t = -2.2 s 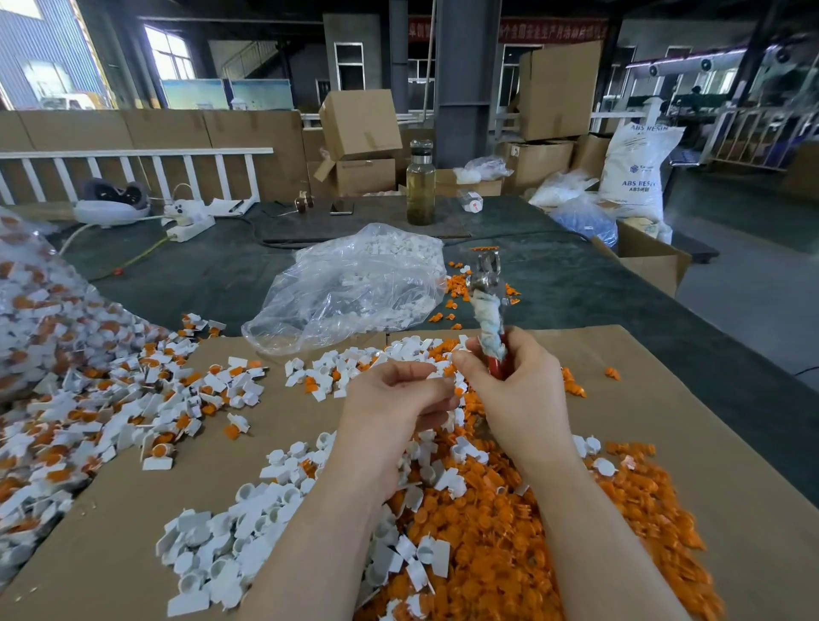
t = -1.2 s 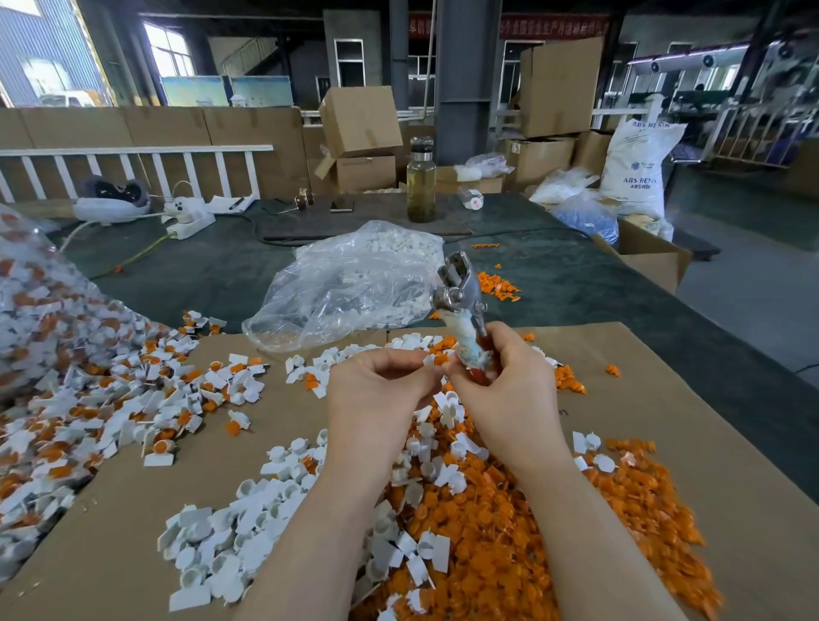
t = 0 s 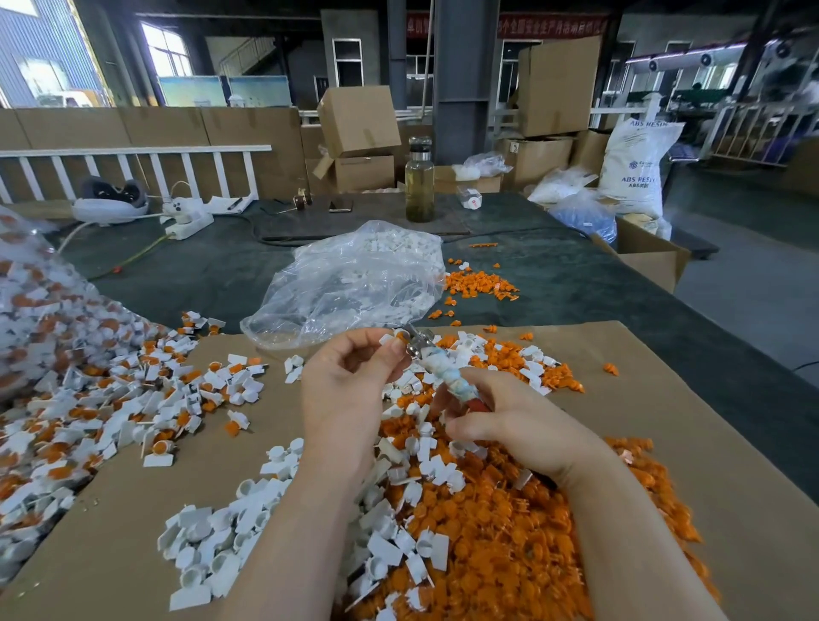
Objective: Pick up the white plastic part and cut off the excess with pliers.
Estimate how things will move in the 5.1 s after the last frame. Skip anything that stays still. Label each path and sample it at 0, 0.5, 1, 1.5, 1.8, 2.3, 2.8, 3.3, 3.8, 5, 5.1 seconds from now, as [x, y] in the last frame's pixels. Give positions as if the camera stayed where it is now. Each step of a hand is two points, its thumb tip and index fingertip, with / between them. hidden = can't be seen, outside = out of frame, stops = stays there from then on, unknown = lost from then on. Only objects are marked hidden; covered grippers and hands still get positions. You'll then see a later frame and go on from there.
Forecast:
pliers with taped red handles: [442, 366] [459, 324] [462, 319] [437, 364] [430, 369] [426, 369] [463, 356] [469, 369] [456, 391] [448, 350] [449, 347]
small white plastic part: [390, 339] [406, 347] [421, 353] [383, 341] [380, 341] [378, 340] [273, 371] hidden hidden hidden hidden
left hand: [399, 343]/[394, 335] [412, 346]/[405, 343] [430, 350]/[424, 347] [389, 343]/[386, 338] [387, 344]/[386, 339] [387, 345]/[384, 340] [271, 370]/[274, 365] [178, 378]/[195, 384] [395, 468]/[367, 408] [430, 383]/[438, 381] [436, 382]/[442, 381]
right hand: [445, 428]/[435, 411] [437, 362]/[443, 372] [436, 348]/[446, 367] [422, 414]/[432, 405] [427, 423]/[425, 417] [440, 427]/[420, 427] [467, 390]/[478, 402] [478, 405]/[489, 408] [470, 417]/[474, 399] [436, 394]/[444, 395] [437, 391]/[439, 387]

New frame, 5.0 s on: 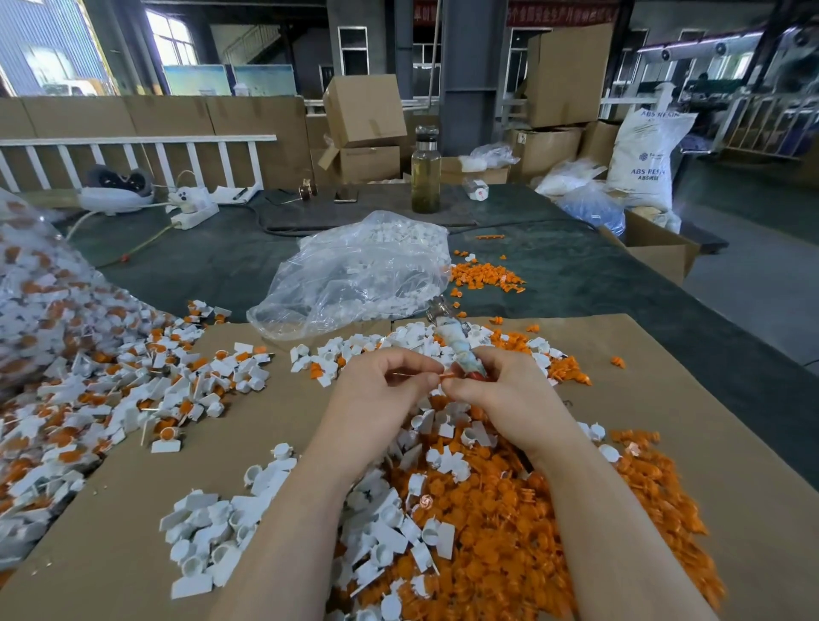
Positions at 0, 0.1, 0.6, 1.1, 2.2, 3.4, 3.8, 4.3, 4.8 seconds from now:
pliers with taped red handles: [454, 339] [455, 337] [479, 320] [477, 319] [493, 304] [463, 313] [467, 326] [460, 317] [459, 319]
small white plastic part: [439, 374] [440, 374] hidden hidden [431, 333] [427, 339] [407, 332] [425, 347] [425, 348]
left hand: [436, 373]/[444, 371] [443, 371]/[448, 370] [407, 413]/[450, 413] [422, 417]/[433, 414] [438, 336]/[432, 331] [434, 335]/[428, 331] [413, 333]/[409, 329] [431, 343]/[428, 341] [432, 343]/[429, 340]
right hand: [442, 383]/[450, 384] [443, 381]/[445, 376] [457, 362]/[468, 362] [456, 359]/[464, 357] [456, 333]/[462, 331] [439, 348]/[443, 344] [445, 365]/[450, 360] [436, 350]/[442, 343] [435, 350]/[443, 341]

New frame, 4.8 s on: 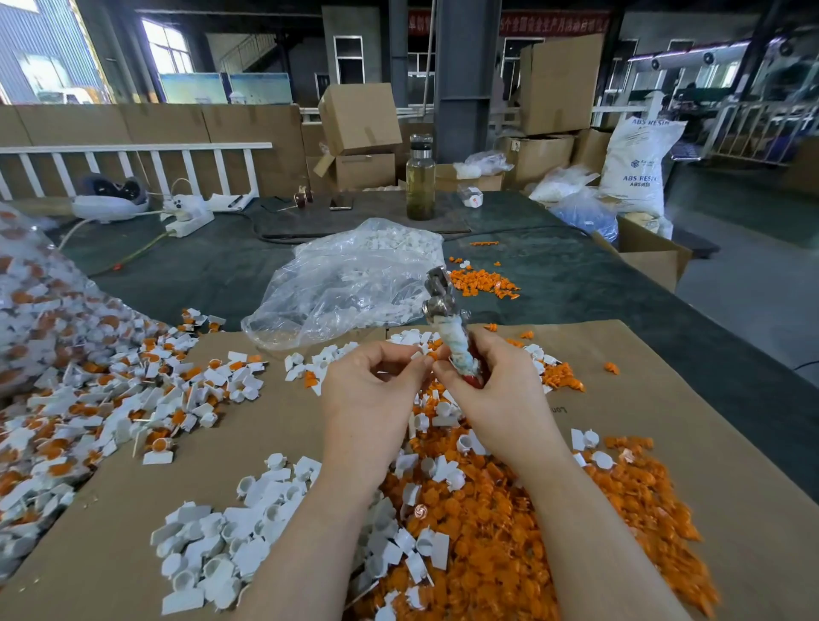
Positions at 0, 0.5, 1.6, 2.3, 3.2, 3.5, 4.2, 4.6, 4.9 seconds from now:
pliers with taped red handles: [452, 328] [444, 364] [429, 371] [456, 356] [422, 362] [423, 350] [470, 371] [467, 361] [474, 348]
small white plastic part: [418, 357] [390, 345] [384, 343] [254, 377] hidden hidden hidden hidden hidden
left hand: [426, 352]/[422, 350] [396, 346]/[393, 340] [390, 346]/[390, 341] [247, 383]/[257, 377] [451, 384]/[440, 365] [445, 360]/[427, 351] [434, 444]/[413, 390] [430, 429]/[423, 391] [425, 426]/[426, 390]
right hand: [429, 359]/[436, 351] [432, 407]/[442, 404] [439, 421]/[424, 421] [452, 395]/[468, 398] [429, 417]/[426, 379] [446, 386]/[444, 376] [483, 414]/[500, 413] [465, 394]/[486, 407] [470, 390]/[487, 400]

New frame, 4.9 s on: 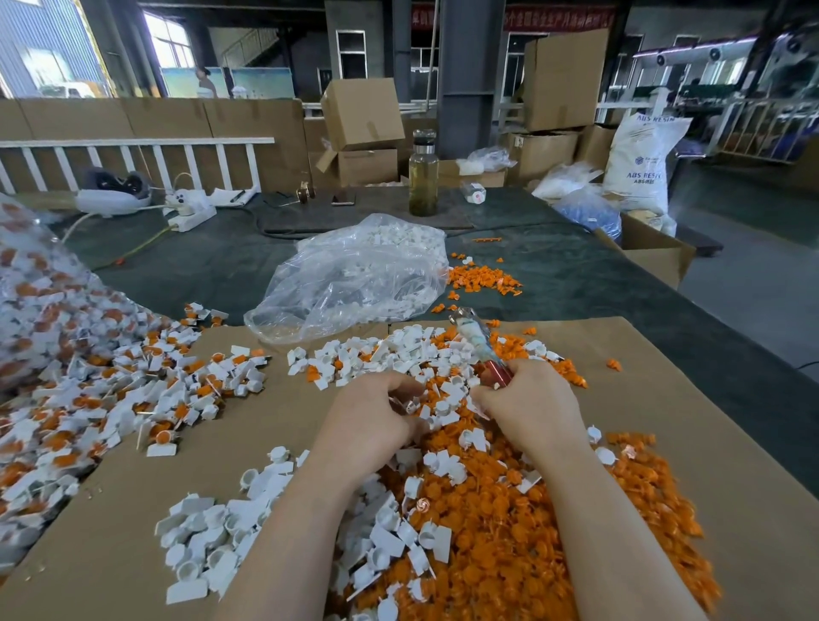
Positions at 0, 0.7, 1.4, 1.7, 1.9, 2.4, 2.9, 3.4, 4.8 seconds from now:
pliers with taped red handles: [477, 343] [449, 373] [468, 310] [471, 298] [457, 304] [458, 303] [455, 304] [452, 309] [445, 326]
small white plastic part: [412, 405] [411, 399] [412, 362] [412, 354] [419, 350] [431, 346] [431, 350] [414, 345] [399, 342]
left hand: [428, 420]/[429, 384] [409, 399]/[426, 385] [424, 367]/[413, 349] [423, 358]/[410, 354] [426, 358]/[420, 352] [440, 348]/[437, 342] [441, 350]/[439, 346] [416, 343]/[414, 342] [400, 342]/[403, 341]
right hand: [473, 384]/[490, 395] [461, 399]/[479, 402] [452, 351]/[447, 342] [444, 346]/[450, 343] [439, 347]/[444, 345] [441, 344]/[446, 341] [440, 349]/[440, 339] [444, 356]/[436, 348] [432, 372]/[440, 376]

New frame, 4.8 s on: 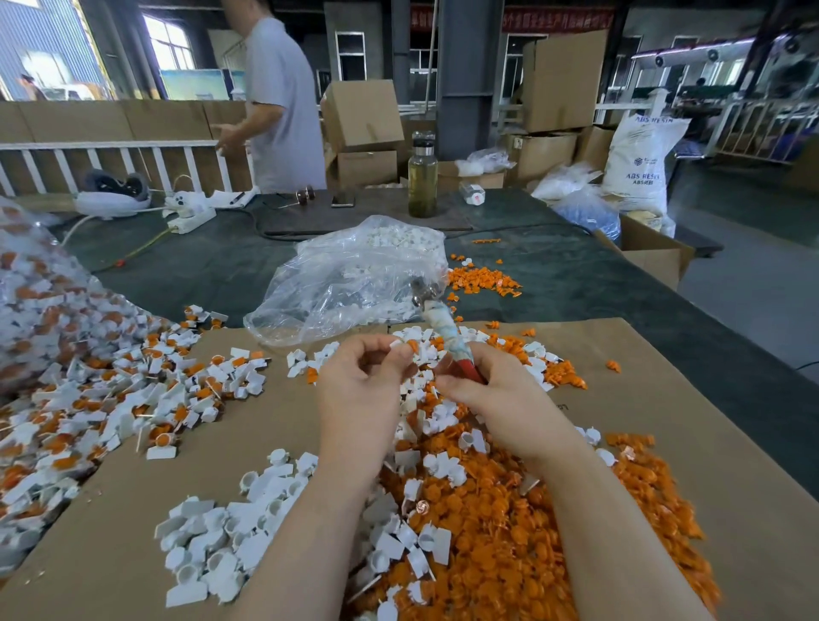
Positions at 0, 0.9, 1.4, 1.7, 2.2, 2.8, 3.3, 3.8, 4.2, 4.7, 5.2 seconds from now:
pliers with taped red handles: [445, 328] [425, 368] [460, 343] [483, 350] [443, 387] [459, 359] [467, 319] [464, 312] [458, 312] [457, 313] [449, 324]
small white plastic part: [399, 344] [370, 336] [293, 363] hidden hidden hidden hidden hidden hidden hidden hidden
left hand: [401, 344]/[403, 343] [374, 338]/[375, 338] [296, 363]/[301, 359] [224, 387]/[228, 379] [402, 383]/[398, 369] [420, 420]/[418, 404] [424, 383]/[414, 390] [430, 363]/[419, 361] [438, 355]/[428, 351] [444, 361]/[444, 358] [428, 351]/[422, 357]
right hand: [433, 374]/[440, 378] [451, 420]/[432, 422] [463, 378]/[473, 393] [494, 387]/[500, 402] [453, 415]/[476, 418] [460, 383]/[473, 392] [456, 363]/[456, 353] [444, 355]/[448, 345] [440, 352]/[447, 342] [443, 353]/[445, 344] [450, 376]/[436, 363]

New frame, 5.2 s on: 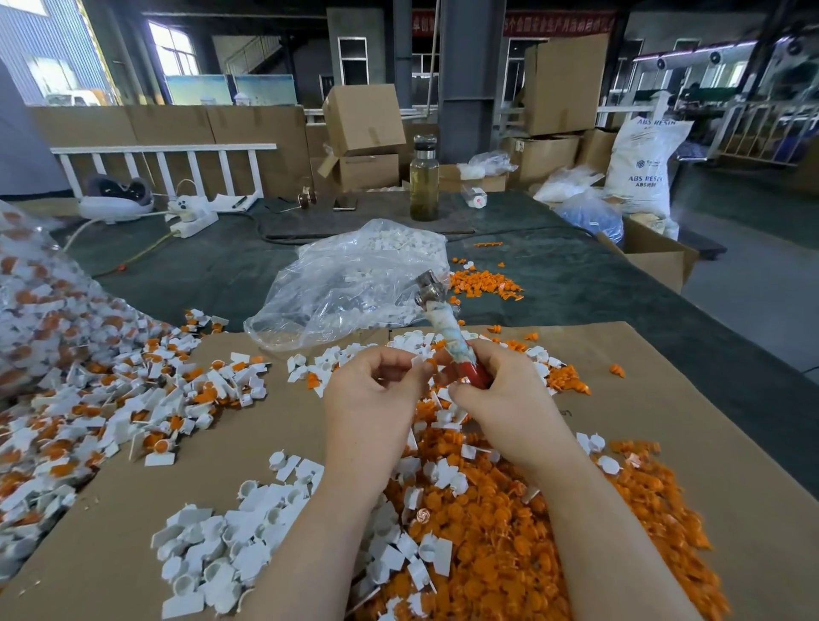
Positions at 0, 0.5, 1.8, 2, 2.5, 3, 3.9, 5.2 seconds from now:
pliers with taped red handles: [449, 329] [454, 340] [435, 367] [431, 368] [427, 373] [463, 357] [451, 400] [459, 318]
small white plastic part: [420, 361] [398, 343] [377, 336] [376, 336] [373, 338] [255, 380] hidden hidden
left hand: [427, 357]/[422, 363] [406, 347]/[400, 348] [384, 340]/[384, 339] [385, 339]/[385, 340] [382, 342]/[382, 344] [252, 385]/[259, 377] [429, 426]/[403, 426] [426, 364]/[422, 355]
right hand: [450, 382]/[436, 369] [443, 385]/[443, 382] [429, 425]/[430, 405] [432, 428]/[431, 417] [448, 426]/[435, 431] [467, 388]/[465, 368] [461, 431]/[477, 427] [441, 357]/[445, 346]

